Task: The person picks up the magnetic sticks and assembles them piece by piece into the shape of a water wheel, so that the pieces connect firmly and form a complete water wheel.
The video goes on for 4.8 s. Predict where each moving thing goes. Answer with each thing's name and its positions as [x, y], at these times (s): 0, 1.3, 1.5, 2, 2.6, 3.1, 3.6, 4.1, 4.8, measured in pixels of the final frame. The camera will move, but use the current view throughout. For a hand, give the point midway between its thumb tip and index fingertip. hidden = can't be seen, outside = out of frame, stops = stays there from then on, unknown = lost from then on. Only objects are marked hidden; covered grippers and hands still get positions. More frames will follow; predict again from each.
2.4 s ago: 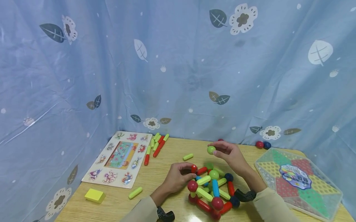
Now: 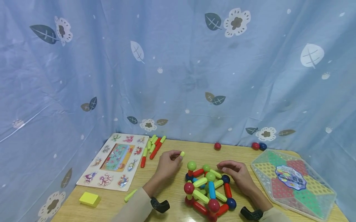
magnetic stick-and-ball wheel structure: [210, 191] [217, 194] [220, 195] [219, 194] [219, 195] [220, 194] [214, 191] [200, 182] [202, 180]
green magnetic ball: [192, 166] [192, 166] [192, 166] [192, 166] [198, 173] [197, 173] [192, 174] [179, 171] [181, 174]
yellow-green magnetic stick: [181, 155] [195, 181] [200, 184] [201, 184] [202, 184] [201, 185] [198, 186] [188, 180] [191, 182]
left hand: [184, 157] [200, 182] [205, 184] [206, 183] [207, 185] [192, 182] [197, 187] [183, 184] [183, 186]
right hand: [223, 167] [222, 168] [222, 167] [212, 165] [206, 169] [229, 169] [224, 175] [222, 181] [219, 188]

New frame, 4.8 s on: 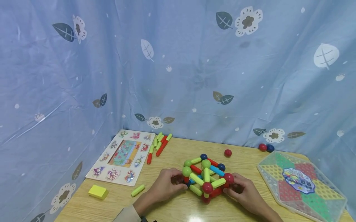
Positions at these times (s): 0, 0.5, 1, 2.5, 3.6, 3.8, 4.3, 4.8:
green magnetic ball: [187, 171] [191, 179] stops
yellow-green magnetic stick: [196, 179] [202, 184] stops
yellow-green magnetic stick: [137, 191] [137, 191] [139, 190] [195, 170] [197, 170] [199, 173] stops
left hand: [188, 184] [141, 185] [139, 189] [199, 168] [198, 165] [195, 167] [205, 177] [204, 177]

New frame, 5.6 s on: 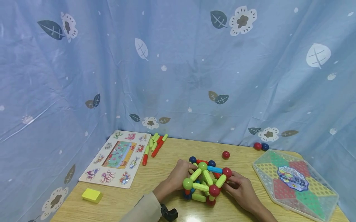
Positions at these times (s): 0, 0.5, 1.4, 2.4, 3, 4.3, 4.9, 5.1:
red magnetic stick: [145, 160] [145, 160] [147, 163] [180, 169] [182, 170] [182, 172] stops
red magnetic ball: [226, 155] [226, 155] [226, 155] [226, 155] [221, 150] [184, 166] stops
left hand: [201, 176] [170, 170] [148, 162] [183, 171] [186, 172] [186, 175] [183, 174] [174, 169]
right hand: [221, 181] [221, 183] [221, 181] [226, 177] [220, 151] [194, 158] [226, 170] [226, 175]

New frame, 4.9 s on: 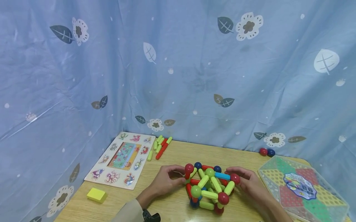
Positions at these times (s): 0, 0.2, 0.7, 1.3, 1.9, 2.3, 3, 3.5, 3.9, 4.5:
green magnetic ball: [196, 191] [196, 191] [196, 191] [196, 191] [196, 191] [196, 191] [196, 191] [196, 191] [200, 195] [205, 197]
yellow-green magnetic stick: [210, 195] [210, 195] [210, 195] [210, 195] [210, 195] [210, 195] [210, 195] [210, 195] [214, 195] [218, 196]
red magnetic stick: [159, 155] [159, 155] [160, 152] [161, 154] [176, 174] [188, 178] [194, 183] [194, 182] [193, 183] [197, 185]
left hand: [187, 177] [178, 171] [163, 153] [160, 161] [176, 167] [186, 172] [196, 179] [187, 177] [190, 183] [186, 183]
right hand: [231, 174] [231, 180] [232, 177] [231, 178] [230, 178] [231, 178] [231, 179] [228, 182] [224, 184] [225, 182]

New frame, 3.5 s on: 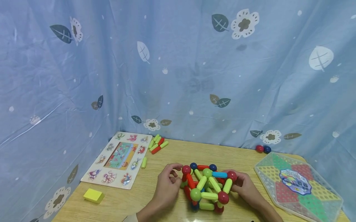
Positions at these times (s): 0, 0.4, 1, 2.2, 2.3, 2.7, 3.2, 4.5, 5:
yellow-green magnetic stick: [144, 162] [144, 162] [144, 162] [154, 167] [159, 163] [189, 159] [199, 168] [198, 171] [198, 175]
left hand: [184, 176] [188, 182] [183, 182] [157, 168] [162, 165] [191, 158] [201, 168] [187, 184] [187, 183]

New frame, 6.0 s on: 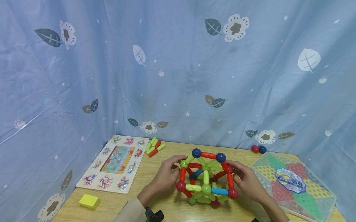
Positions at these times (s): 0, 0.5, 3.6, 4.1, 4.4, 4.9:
red magnetic stick: [153, 153] [153, 153] [182, 157] [216, 184] stops
left hand: [185, 164] [190, 162] [185, 159] [221, 186] [222, 188] [206, 186]

